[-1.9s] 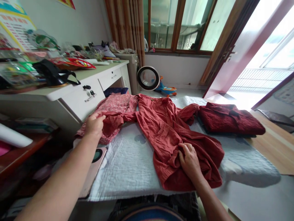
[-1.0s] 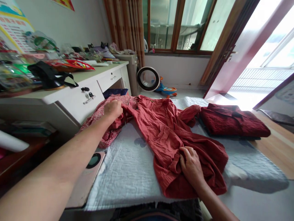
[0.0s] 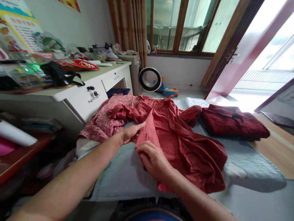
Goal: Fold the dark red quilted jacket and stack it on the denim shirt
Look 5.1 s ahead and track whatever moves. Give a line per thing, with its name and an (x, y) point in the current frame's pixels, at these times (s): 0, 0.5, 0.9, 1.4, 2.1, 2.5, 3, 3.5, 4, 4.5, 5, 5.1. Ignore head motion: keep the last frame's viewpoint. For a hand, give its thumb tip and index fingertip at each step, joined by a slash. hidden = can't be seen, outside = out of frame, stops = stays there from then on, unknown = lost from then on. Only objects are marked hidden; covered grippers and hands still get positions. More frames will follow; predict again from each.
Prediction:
rust-red button-up shirt: (169, 136) (157, 137) stops
left hand: (148, 127)/(149, 131) (121, 142)/(122, 134) (121, 154)/(124, 135) (120, 150)/(124, 141) (178, 165)/(177, 166) (186, 169)/(183, 169) (184, 158)/(188, 155) (196, 171)/(197, 160) (197, 173)/(197, 174) (201, 171)/(200, 172) (197, 157)/(196, 163) (197, 155)/(196, 161)
right hand: (144, 154)/(136, 154) (159, 159)/(155, 150) (163, 178)/(160, 157) (185, 173)/(181, 172) (202, 182)/(202, 169) (204, 164)/(200, 165) (196, 151)/(191, 146) (197, 153)/(197, 150) (200, 148)/(198, 147) (207, 157)/(202, 151) (207, 155)/(204, 145) (209, 155)/(207, 149)

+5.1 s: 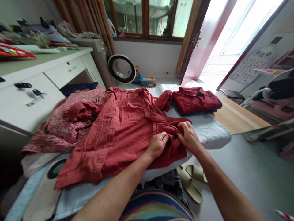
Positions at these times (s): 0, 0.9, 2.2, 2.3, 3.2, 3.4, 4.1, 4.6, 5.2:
left hand: (169, 135)/(169, 142) (166, 144)/(166, 146) (148, 130)/(152, 128) (148, 131)/(150, 129) (158, 142)/(155, 133) (161, 146)/(165, 145) (153, 149)/(156, 130) (152, 140)/(156, 136) (144, 137)/(150, 131)
right hand: (179, 133)/(177, 128) (180, 147)/(176, 146) (175, 147)/(169, 143) (175, 148)/(170, 144) (182, 128)/(177, 122) (172, 125)/(166, 124) (166, 146)/(159, 134) (167, 147)/(163, 138) (168, 138)/(166, 132)

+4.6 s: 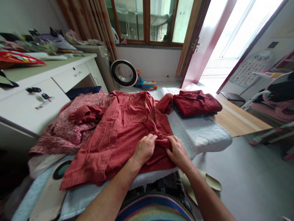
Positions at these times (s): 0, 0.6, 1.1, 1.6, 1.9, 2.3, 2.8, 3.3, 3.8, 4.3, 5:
left hand: (154, 142)/(158, 138) (146, 139)/(151, 133) (152, 130)/(152, 130) (146, 132)/(146, 132) (155, 141)/(151, 140) (152, 148)/(150, 141) (148, 155)/(148, 141) (144, 157)/(145, 152) (151, 156)/(154, 158) (157, 155)/(160, 140) (156, 163)/(157, 157)
right hand: (169, 148)/(165, 140) (170, 140)/(168, 134) (166, 148)/(162, 141) (165, 150)/(163, 137) (165, 145)/(161, 137) (156, 146)/(153, 135) (157, 144)/(154, 134) (157, 144)/(154, 135) (161, 144)/(160, 139) (169, 147)/(165, 145) (166, 155)/(163, 155)

